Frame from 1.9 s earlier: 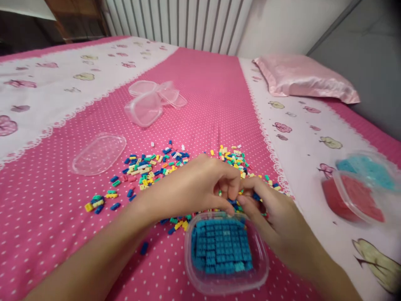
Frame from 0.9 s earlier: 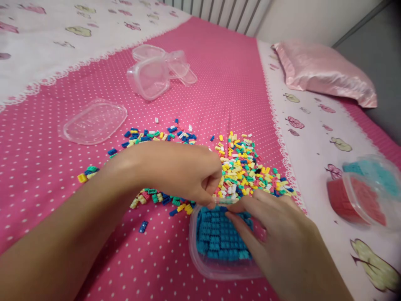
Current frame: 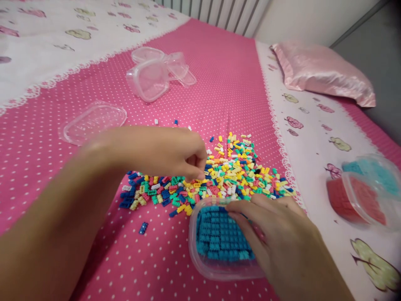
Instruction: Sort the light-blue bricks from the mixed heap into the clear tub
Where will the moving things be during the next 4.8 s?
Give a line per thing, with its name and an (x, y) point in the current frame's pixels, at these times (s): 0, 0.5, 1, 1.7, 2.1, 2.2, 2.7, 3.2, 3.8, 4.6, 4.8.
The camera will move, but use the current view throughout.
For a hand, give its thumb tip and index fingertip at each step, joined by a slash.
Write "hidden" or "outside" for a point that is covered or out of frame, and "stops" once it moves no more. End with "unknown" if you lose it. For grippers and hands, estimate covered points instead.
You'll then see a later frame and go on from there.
left hand: (196, 179)/(190, 181) (172, 132)/(180, 136) (170, 134)/(178, 130) (258, 188)/(257, 185) (233, 160)/(228, 158) (234, 161)/(229, 160) (231, 160)/(229, 161) (229, 158)/(227, 159) (230, 157)/(227, 159) (227, 156)/(222, 157) (227, 156)/(221, 156)
right hand: (236, 209)/(227, 212) (237, 206)/(236, 198) (258, 177)/(256, 176) (255, 185)/(251, 189) (257, 209)/(243, 218) (256, 211)/(242, 221) (251, 207)/(239, 215) (250, 210)/(234, 217) (252, 211)/(238, 218) (254, 210)/(236, 220) (252, 209)/(234, 220)

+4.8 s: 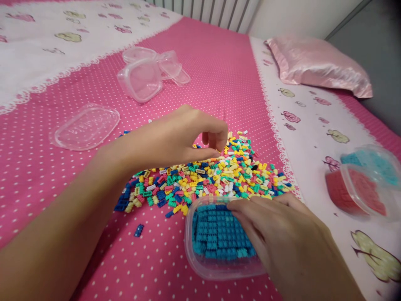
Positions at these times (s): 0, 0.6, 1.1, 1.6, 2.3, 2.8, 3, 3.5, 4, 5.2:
left hand: (220, 154)/(216, 154) (197, 144)/(198, 145) (203, 139)/(203, 143) (226, 152)/(225, 158) (144, 137)/(155, 137) (154, 136)/(164, 134) (127, 127)/(141, 122) (109, 129)/(127, 127) (114, 149)/(120, 144) (238, 196)/(239, 186)
right hand: (248, 206)/(231, 218) (249, 203)/(242, 201) (281, 159)/(275, 162) (284, 166)/(273, 167) (264, 163)/(251, 160) (256, 165)/(250, 162) (259, 166)/(251, 162) (252, 168)/(244, 165) (274, 176)/(270, 174) (250, 203)/(245, 203)

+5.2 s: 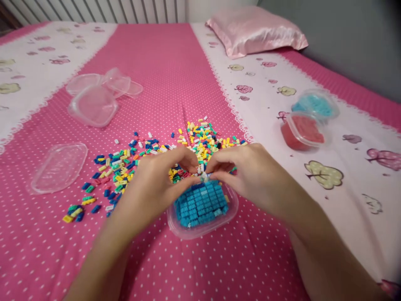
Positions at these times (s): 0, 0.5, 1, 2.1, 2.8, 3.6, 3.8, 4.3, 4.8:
small dark blue brick: (204, 177) (207, 185) (208, 185) (207, 184) hidden hidden hidden hidden hidden
left hand: (197, 176)/(195, 169) (195, 191)/(193, 192) (187, 196)/(184, 197) (179, 196)/(171, 196) (125, 170)/(123, 178) (126, 176)/(123, 180) stops
right hand: (212, 178)/(206, 180) (211, 179)/(212, 187) (217, 180)/(214, 192) (213, 172)/(211, 181) (200, 165)/(199, 171) (185, 206)/(183, 204) (186, 204)/(185, 203) (183, 198)/(186, 204) (181, 196)/(185, 207)

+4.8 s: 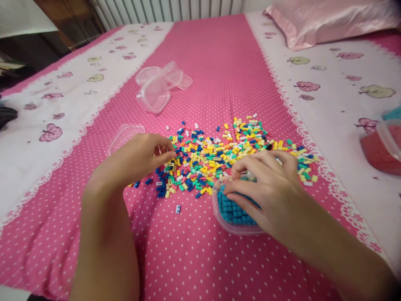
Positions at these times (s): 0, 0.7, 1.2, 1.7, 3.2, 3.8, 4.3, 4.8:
left hand: (176, 154)/(171, 158) (169, 171)/(172, 171) (186, 185)/(182, 183) (185, 178)/(186, 179) (222, 192)/(221, 184) (208, 198)/(210, 187) (210, 190)/(217, 178) (222, 188)/(229, 181)
right hand: (228, 184)/(230, 196) (228, 187)/(227, 199) (226, 185)/(222, 192) (230, 181)/(226, 185) (216, 184)/(219, 179) (210, 180)/(216, 157) (260, 134)/(264, 124) (228, 177)/(225, 159)

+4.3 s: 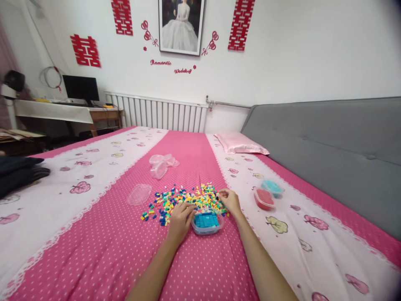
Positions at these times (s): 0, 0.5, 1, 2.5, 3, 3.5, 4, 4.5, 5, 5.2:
left hand: (195, 210)/(198, 209) (200, 211)/(203, 210) (198, 208)/(200, 205) (200, 223)/(202, 218) (200, 223)/(201, 222) (202, 225)/(201, 224) (181, 210)/(182, 210) (166, 230)/(168, 225) (182, 212)/(181, 210) (206, 207)/(205, 204)
right hand: (216, 192)/(217, 188) (202, 204)/(201, 199) (199, 211)/(202, 210) (199, 219)/(200, 216) (202, 217)/(199, 218) (203, 217)/(199, 221) (208, 207)/(203, 209) (207, 208)/(202, 210) (206, 208)/(203, 208) (208, 207)/(206, 205)

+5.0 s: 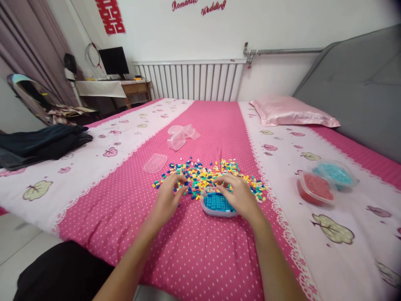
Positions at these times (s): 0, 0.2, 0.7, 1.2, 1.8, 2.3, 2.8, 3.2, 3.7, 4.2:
small dark blue brick: hidden hidden (217, 187) (217, 182) (212, 193) stops
left hand: (187, 184)/(187, 182) (216, 185)/(216, 181) (220, 187)/(218, 188) (214, 186)/(214, 184) (212, 176)/(213, 177) (213, 178)/(213, 178) stops
right hand: (217, 185)/(212, 184) (218, 184)/(217, 182) (218, 186)/(218, 187) (220, 184)/(220, 184) (217, 188)/(215, 194) stops

